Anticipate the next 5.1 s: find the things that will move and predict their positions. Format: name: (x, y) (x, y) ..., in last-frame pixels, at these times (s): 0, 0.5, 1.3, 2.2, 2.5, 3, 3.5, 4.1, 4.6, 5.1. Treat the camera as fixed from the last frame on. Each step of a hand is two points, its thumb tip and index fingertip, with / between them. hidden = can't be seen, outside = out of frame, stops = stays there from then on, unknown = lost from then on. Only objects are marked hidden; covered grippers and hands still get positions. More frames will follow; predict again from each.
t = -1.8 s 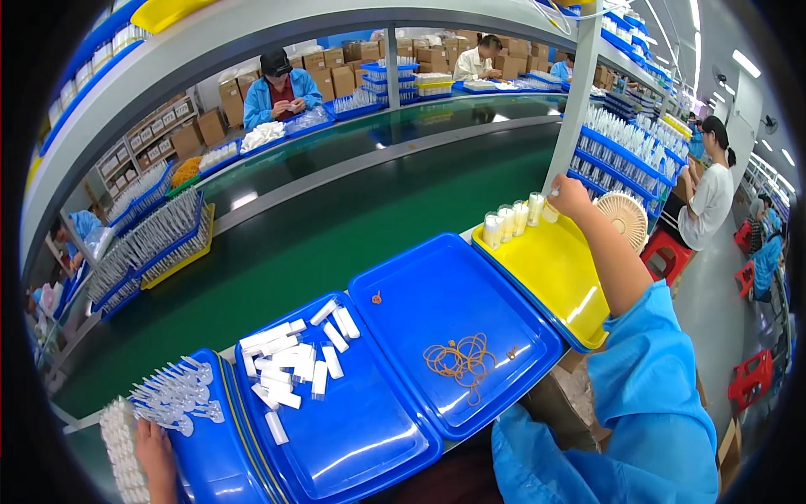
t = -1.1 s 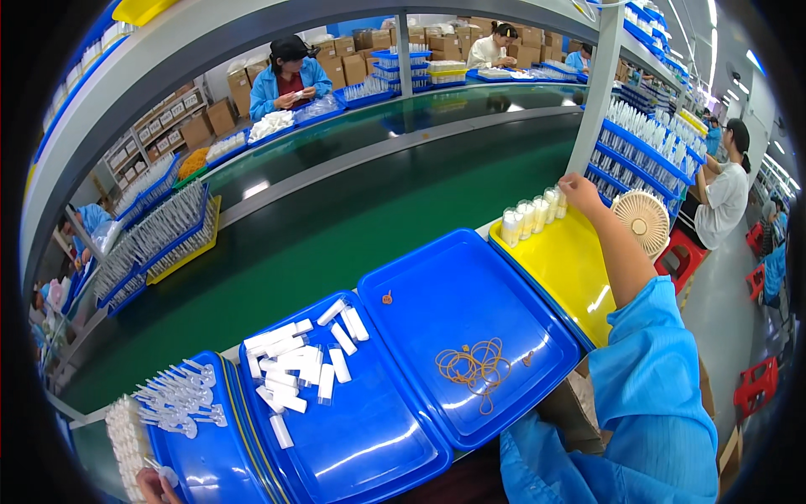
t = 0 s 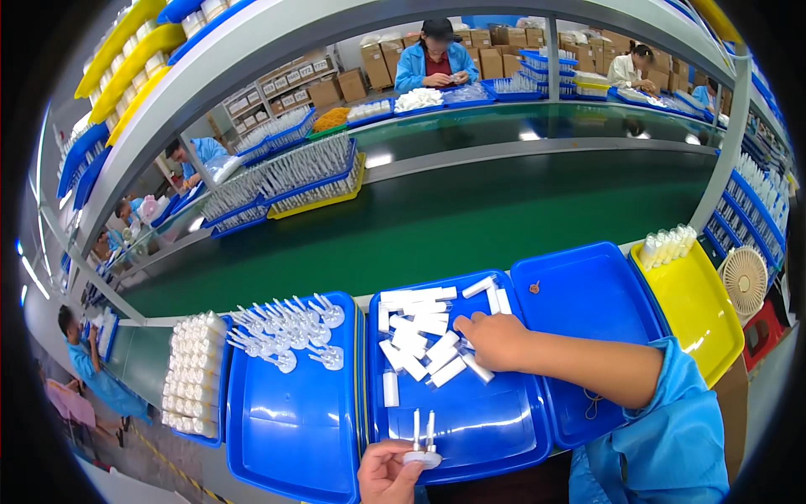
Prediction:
clear pronged plastic base: (423, 449) (465, 454) (487, 468) (443, 459) (472, 458) (472, 457) (478, 469) (461, 480) (440, 478) (445, 464)
white tube with clear sleeve: (466, 338) (484, 392) (512, 424) (446, 437) (493, 442) (494, 444) (497, 468) hidden hidden (461, 446)
white tube with clear sleeve: (442, 345) (442, 345) (442, 345) (450, 351) (492, 379) (488, 400) (508, 436) (477, 458) (456, 458) (449, 444)
left hand: (417, 459)/(406, 448) (464, 468)/(464, 464) (479, 480)/(478, 476) (452, 470)/(440, 466) (480, 477)/(480, 471) (477, 473)/(480, 471) (480, 484)/(484, 489) (470, 488)/(449, 477) (447, 483)/(431, 475) (452, 481)/(448, 474)
right hand: (479, 345)/(463, 325) (479, 380)/(459, 359) (512, 420)/(488, 385) (448, 359)/(433, 341) (461, 368)/(452, 353) (462, 386)/(455, 381) (496, 437)/(502, 422) (461, 459)/(469, 448) (447, 455)/(448, 442) (463, 394)/(441, 372)

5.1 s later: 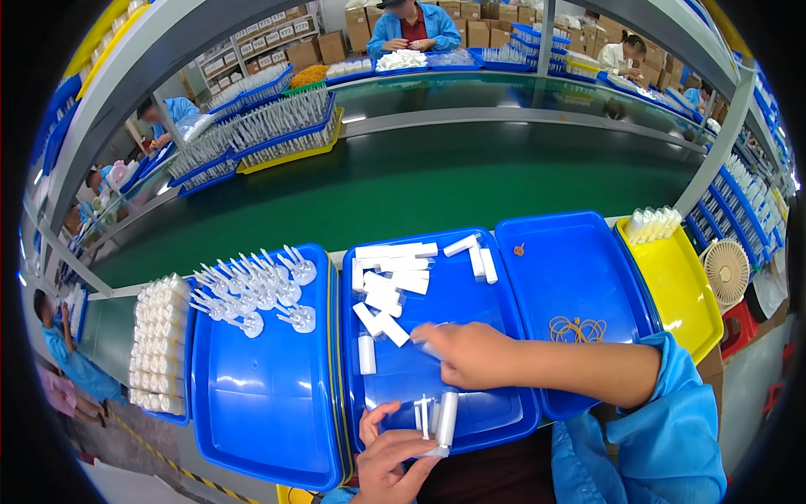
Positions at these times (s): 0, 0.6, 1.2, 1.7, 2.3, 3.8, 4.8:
clear pronged plastic base: (431, 440) (450, 443) (458, 458) (415, 434) (452, 450) (465, 469) (457, 441)
white tube with clear sleeve: (447, 420) (476, 420) hidden hidden hidden hidden hidden
white tube with clear sleeve: (436, 417) (462, 417) hidden hidden hidden hidden hidden
white tube with clear sleeve: (432, 349) (466, 372) (477, 429) (419, 406) hidden hidden hidden
white tube with clear sleeve: (428, 333) (428, 333) (428, 333) (419, 336) (462, 386) hidden hidden
left hand: (439, 458)/(435, 451) (455, 451)/(452, 447) (466, 463)/(452, 448) (429, 441)/(413, 432) (459, 457)/(454, 451) (490, 470)/(499, 434) (495, 457)/(483, 434)
right hand: (444, 362)/(421, 337) (469, 360)/(440, 330) (481, 423)/(454, 392) (433, 339)/(417, 322) (474, 388)/(456, 384) (477, 484)/(445, 477) (533, 378)/(533, 371)

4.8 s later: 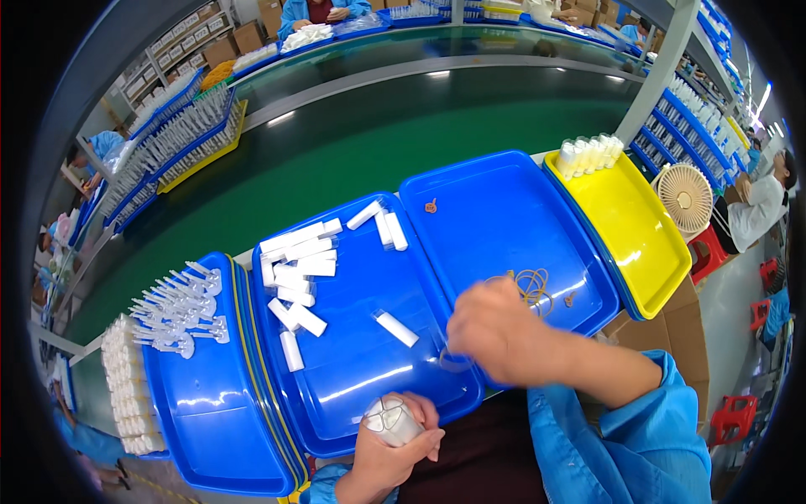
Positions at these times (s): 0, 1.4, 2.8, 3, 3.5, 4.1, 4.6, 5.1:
clear pronged plastic base: (397, 428) (436, 442) (583, 176) stops
clear pronged plastic base: hidden hidden (160, 335) (165, 371) (366, 446) (390, 431) (375, 422) (364, 460)
white tube with clear sleeve: (397, 329) (397, 329) (397, 329) (386, 337) (404, 348) (410, 357) (413, 367) (371, 444)
left hand: (439, 442)/(419, 420) (451, 443)/(416, 401) (177, 352)/(173, 337) (174, 383)/(167, 370) (375, 467)/(346, 449) (391, 448)/(380, 435) (371, 436)/(365, 426) (367, 466)/(353, 462)
right hand: (464, 351)/(461, 343) (440, 454)/(433, 431) (411, 329)/(411, 299) (407, 339)/(387, 317) (408, 351)/(397, 311) (406, 344)/(387, 307) (417, 363)/(389, 322) (378, 444)/(340, 408)

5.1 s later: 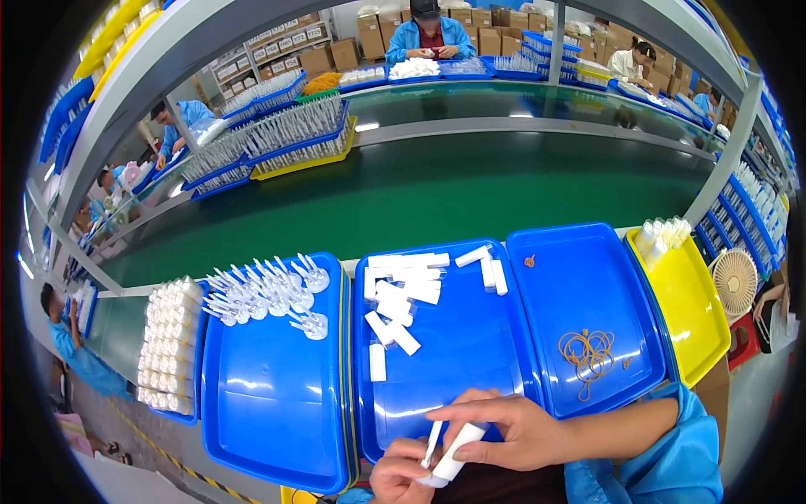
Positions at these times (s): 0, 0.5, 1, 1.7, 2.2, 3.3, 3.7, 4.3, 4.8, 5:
clear pronged plastic base: (432, 470) (409, 442) (451, 442) (450, 453) (416, 450) (436, 443) (444, 463) (410, 457) (420, 455) (423, 457)
white tube with clear sleeve: (458, 451) (421, 416) (470, 425) (446, 422) (428, 420) (452, 427) hidden hidden hidden hidden
white tube with clear sleeve: (403, 338) (408, 342) (462, 371) (465, 425) (416, 420) hidden hidden hidden hidden hidden
white tube with clear sleeve: (379, 328) (379, 328) (379, 328) (379, 328) (386, 353) (440, 385) (444, 424) (406, 432) hidden hidden
white tube with clear sleeve: (377, 362) (377, 362) (377, 362) (377, 362) (377, 362) (377, 362) (377, 362) (379, 388) (401, 372) (419, 353)
left hand: (435, 475)/(419, 471) (411, 451)/(392, 438) (459, 456)/(459, 452) (454, 470)/(449, 465) (427, 455)/(405, 450) (444, 455)/(439, 453) (449, 475)/(444, 474) (423, 465)/(396, 458) (435, 462)/(421, 458) (438, 464)/(427, 456)
right hand: (456, 455)/(430, 418) (422, 357)/(401, 329) (457, 371)/(436, 328) (466, 420)/(435, 383) (411, 360)/(389, 354) (450, 372)/(418, 341) (455, 417)/(420, 387) (405, 380)/(384, 380) (417, 375)/(406, 366) (420, 359)/(411, 351)

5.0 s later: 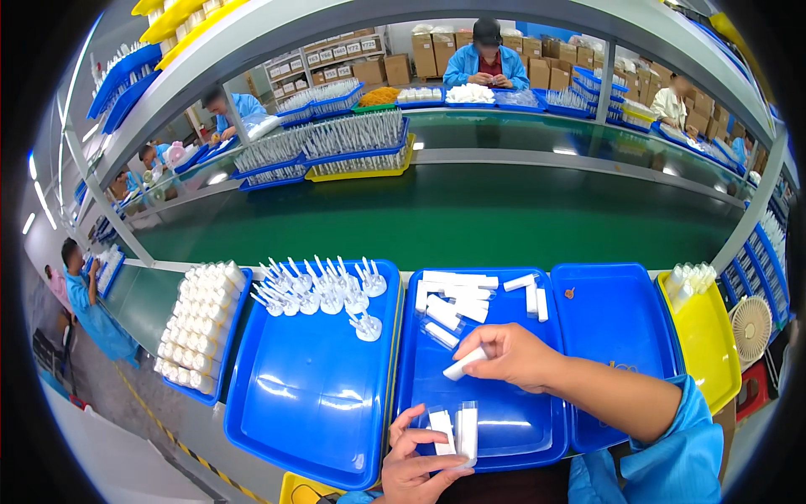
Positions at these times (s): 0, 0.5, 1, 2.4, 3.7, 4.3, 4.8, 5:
clear pronged plastic base: (456, 461) (465, 460) (477, 460) (470, 478) (487, 449) (476, 438) (509, 459) (520, 449)
white tube with clear sleeve: (465, 364) (474, 386) (486, 424) hidden hidden hidden hidden hidden
tan rubber band: hidden hidden hidden (601, 361) (512, 478) (486, 485) (514, 457) hidden
left hand: (468, 470)/(461, 460) (478, 471)/(470, 461) (489, 475)/(477, 463) (503, 501)/(496, 479) (508, 455)/(455, 381) (501, 459)/(455, 374) (515, 459)/(488, 417) (518, 493)/(523, 429)
right hand: (466, 370)/(457, 361) (469, 372)/(448, 345) (480, 421)/(455, 390) (605, 350)/(609, 347) outside outside (510, 475)/(505, 439) (528, 475)/(523, 455)

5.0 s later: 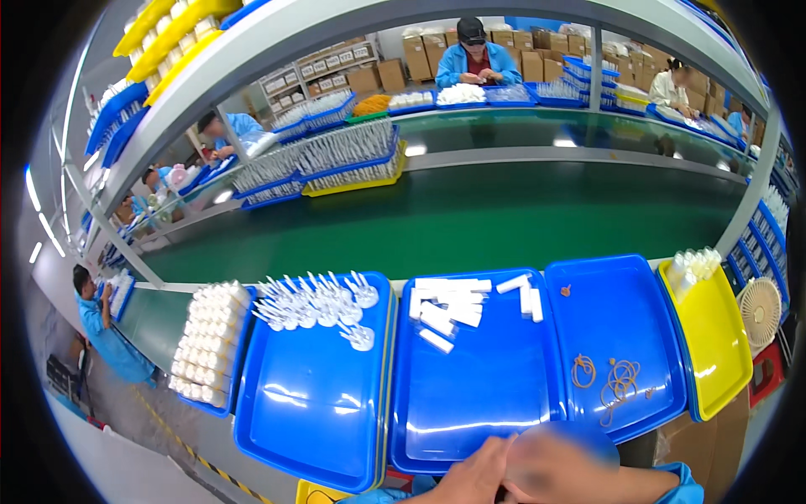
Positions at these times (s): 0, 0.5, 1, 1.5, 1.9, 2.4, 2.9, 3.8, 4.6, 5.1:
clear pronged plastic base: (513, 451) (633, 344) (703, 283) (698, 279) stops
clear pronged plastic base: hidden hidden (267, 313) (260, 366) (291, 390) (422, 491) (466, 448) (500, 465) (485, 471) (470, 469)
white tube with clear sleeve: hidden hidden hidden hidden hidden hidden (519, 361) (535, 412) (507, 455) (487, 451)
left hand: (514, 494)/(513, 432) (276, 378)/(279, 359) (266, 330)/(267, 316) (259, 381)/(255, 374) (300, 405)/(294, 392) outside/(410, 498) (468, 464)/(460, 452) (499, 479)/(501, 476) (485, 483)/(476, 469) (471, 481)/(469, 474)
right hand: (518, 477)/(511, 458) (628, 350)/(633, 331) (703, 276)/(714, 262) (668, 267)/(675, 245) (448, 318)/(438, 283) (486, 361)/(469, 331) (513, 374)/(516, 373) (537, 399)/(529, 362) (511, 449)/(502, 411) (521, 394)/(515, 373)

